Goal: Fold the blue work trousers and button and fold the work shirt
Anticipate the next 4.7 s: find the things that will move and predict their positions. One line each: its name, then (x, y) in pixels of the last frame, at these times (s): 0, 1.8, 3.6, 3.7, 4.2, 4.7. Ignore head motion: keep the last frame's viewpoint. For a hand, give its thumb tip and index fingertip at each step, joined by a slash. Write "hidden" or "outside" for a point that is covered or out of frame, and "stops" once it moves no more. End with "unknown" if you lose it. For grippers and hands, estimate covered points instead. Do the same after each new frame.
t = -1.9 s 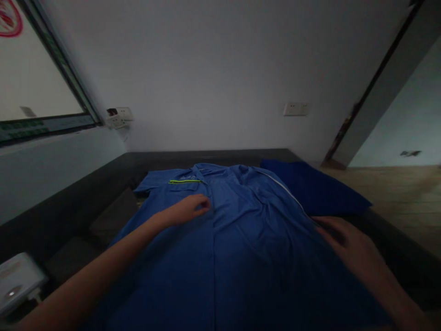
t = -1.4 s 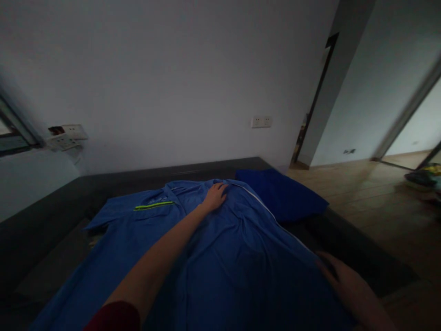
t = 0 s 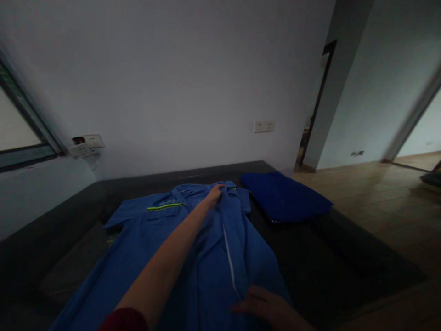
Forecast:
blue work shirt with yellow stripe: (196, 253) (192, 249) (189, 238) (189, 241) (189, 246) (191, 245)
left hand: (230, 187)/(228, 186) (195, 202)/(195, 192) (268, 262)/(280, 251) (268, 263)/(280, 250) (269, 263)/(280, 250) (218, 221)/(227, 218)
right hand: outside/(229, 311) (217, 325)/(218, 319) (238, 178)/(241, 177) (240, 180)/(242, 180) (247, 176)/(248, 173) (244, 194)/(241, 189)

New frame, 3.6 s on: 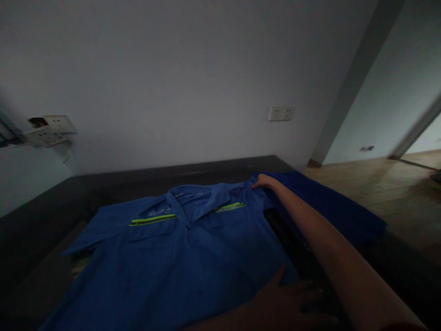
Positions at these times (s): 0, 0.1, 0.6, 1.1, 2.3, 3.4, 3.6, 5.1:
blue work shirt with yellow stripe: (187, 276) (187, 281) (187, 293) (190, 285) (198, 272) (202, 263) (202, 259) (202, 258)
left hand: outside/(340, 324) outside/(340, 324) outside/(344, 327) (237, 270)/(250, 262) (165, 218)/(165, 209) (190, 201)/(190, 190) (192, 202)/(193, 196) (193, 206)/(195, 207)
right hand: (249, 181)/(252, 180) (252, 184)/(254, 183) (264, 180)/(264, 176) (263, 209)/(258, 201) (244, 192)/(243, 193) (210, 198)/(205, 193) (204, 200)/(198, 196) (201, 203)/(198, 204)

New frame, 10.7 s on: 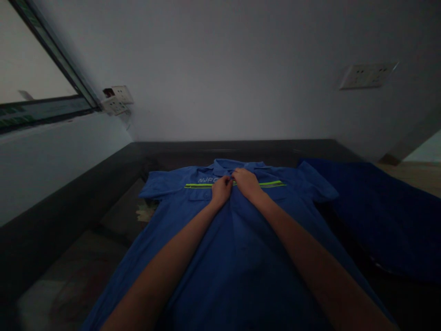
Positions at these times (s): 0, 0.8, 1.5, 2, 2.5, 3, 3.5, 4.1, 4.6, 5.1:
blue work shirt with yellow stripe: (233, 232) (233, 233) (233, 232) (233, 232) (234, 233) (234, 234) (234, 237) (233, 247) (234, 252) (236, 255)
left hand: (230, 182)/(232, 185) (232, 185)/(232, 185) (231, 184)/(231, 186) (230, 181)/(230, 183) (231, 184)/(230, 181) (231, 187)/(230, 182) (229, 195)/(230, 187) (220, 228)/(221, 207) (153, 227)/(148, 224) (153, 226)/(150, 230)
right hand: (235, 178)/(232, 181) (236, 180)/(233, 180) (237, 182)/(234, 181) (237, 181)/(232, 179) (237, 183)/(233, 183) (246, 188)/(237, 183) (249, 192)/(244, 186) (239, 228)/(236, 212) (331, 227)/(337, 233) (326, 241)/(325, 237)

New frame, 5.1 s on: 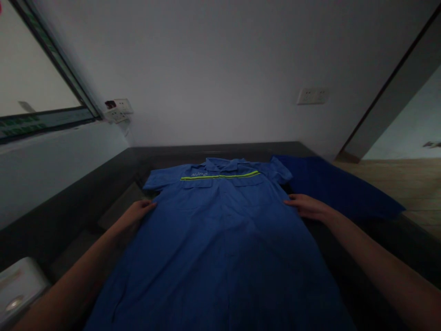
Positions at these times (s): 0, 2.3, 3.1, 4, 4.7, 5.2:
blue work shirt with yellow stripe: (222, 219) (223, 230) (223, 230) (223, 230) (219, 215) (218, 216)
right hand: (281, 203)/(281, 202) (384, 312)/(367, 282) outside (226, 209)/(225, 209) (224, 193)/(223, 193) (229, 196)/(224, 195)

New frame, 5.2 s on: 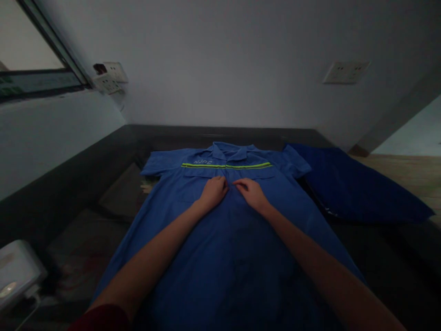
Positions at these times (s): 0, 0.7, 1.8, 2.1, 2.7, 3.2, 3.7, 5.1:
left hand: (227, 188)/(227, 188) (228, 187)/(228, 186) (226, 186)/(227, 185) (223, 187)/(227, 185) (225, 184)/(226, 180) stops
right hand: (239, 186)/(233, 185) (234, 184)/(232, 184) stops

